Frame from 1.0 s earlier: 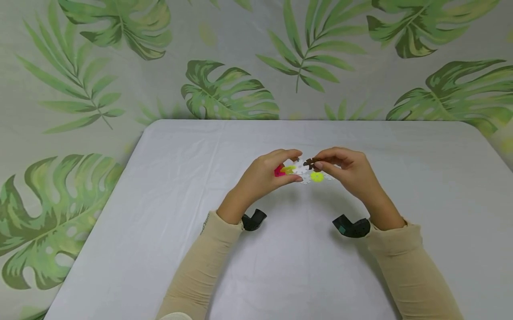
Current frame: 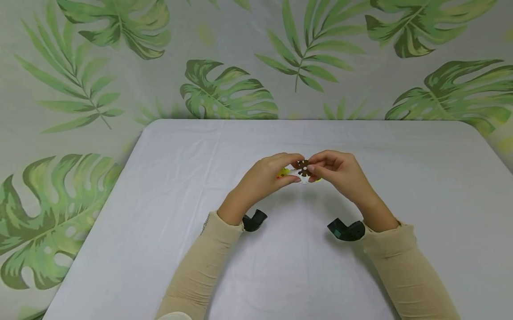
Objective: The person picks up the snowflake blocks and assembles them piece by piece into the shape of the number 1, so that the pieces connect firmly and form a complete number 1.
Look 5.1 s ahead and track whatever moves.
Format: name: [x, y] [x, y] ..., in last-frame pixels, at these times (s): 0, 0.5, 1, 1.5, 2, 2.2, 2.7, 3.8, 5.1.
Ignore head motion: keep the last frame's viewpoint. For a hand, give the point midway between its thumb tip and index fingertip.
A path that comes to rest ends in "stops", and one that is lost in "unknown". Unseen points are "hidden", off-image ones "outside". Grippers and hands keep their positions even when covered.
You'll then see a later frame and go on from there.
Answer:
white snowflake block: [328, 175] [328, 175] [328, 175] [328, 175] [328, 175] [329, 174] [331, 172] [334, 154] [315, 164]
right hand: [312, 166] [309, 167] [323, 155] [328, 156] [328, 168] [329, 171] [330, 172] [332, 155] [316, 167]

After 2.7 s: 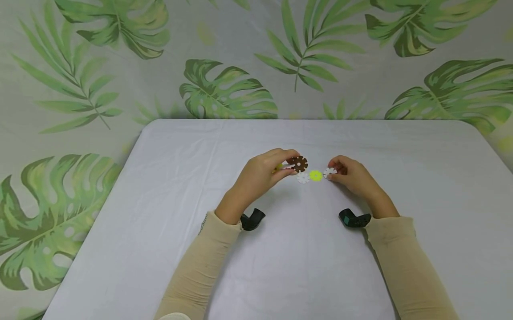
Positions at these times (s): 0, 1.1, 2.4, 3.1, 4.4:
brown snowflake block: [299, 164] [298, 163] [300, 166] [299, 166] [290, 171]
white snowflake block: [330, 172] [333, 154] [314, 164] [316, 162] [304, 169]
right hand: [330, 171] [332, 155] [316, 167] [318, 165] [310, 168]

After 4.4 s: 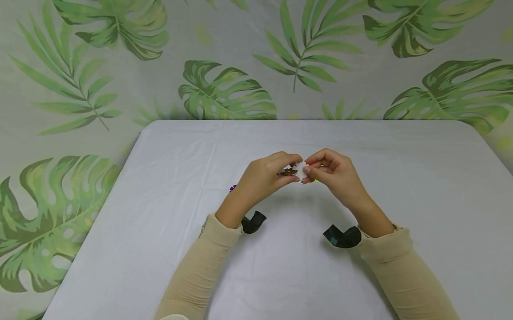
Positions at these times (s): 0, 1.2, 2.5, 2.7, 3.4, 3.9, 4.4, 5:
yellow snowflake block: [315, 180] [315, 180] [321, 161] [321, 159] [313, 162] [311, 165] stops
right hand: [308, 168] [317, 169] [325, 161] [325, 159] [318, 165] stops

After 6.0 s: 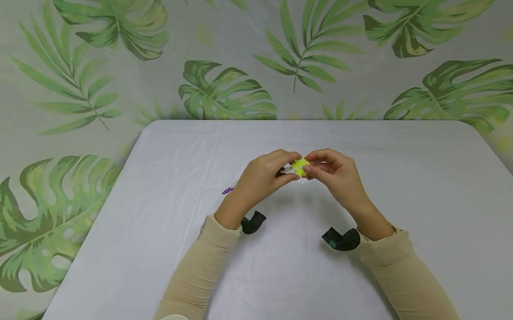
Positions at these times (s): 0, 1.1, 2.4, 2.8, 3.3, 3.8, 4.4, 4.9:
multicolored snowflake block chain: [282, 172] [277, 165] [277, 165] [278, 166] [279, 167] [280, 168] [279, 168] [296, 175]
brown snowflake block: [282, 172] [275, 165] [275, 165] [275, 166] [276, 167] [277, 167] [278, 167] [297, 173]
white snowflake block: [289, 170] [282, 165] [282, 164] [283, 165] [284, 166] [285, 167] [287, 168] [305, 166]
yellow snowflake block: [301, 167] [294, 162] [294, 161] [295, 161] [296, 163] [298, 165] [301, 164] [317, 160]
white snowflake block: [302, 180] [302, 180] [312, 165] [317, 157] [314, 161] [312, 165] [315, 161] [330, 152]
right hand: [308, 165] [308, 171] [315, 166] [322, 159] [319, 163] [318, 167] [319, 164] [331, 155]

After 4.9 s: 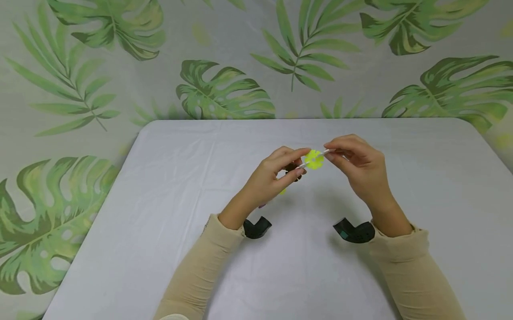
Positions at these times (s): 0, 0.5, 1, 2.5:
multicolored snowflake block chain: [293, 174] [303, 186] [300, 186] [289, 195]
brown snowflake block: [295, 172] [305, 181] [303, 180] [290, 183]
white snowflake block: [302, 165] [310, 169] [306, 167] [290, 174]
yellow snowflake block: [314, 159] [318, 160] [313, 156] [291, 164]
white snowflake block: [326, 151] [326, 146] [319, 143] [291, 155]
left hand: [309, 163] [312, 169] [309, 167] [291, 172]
right hand: [328, 153] [331, 149] [324, 143] [297, 154]

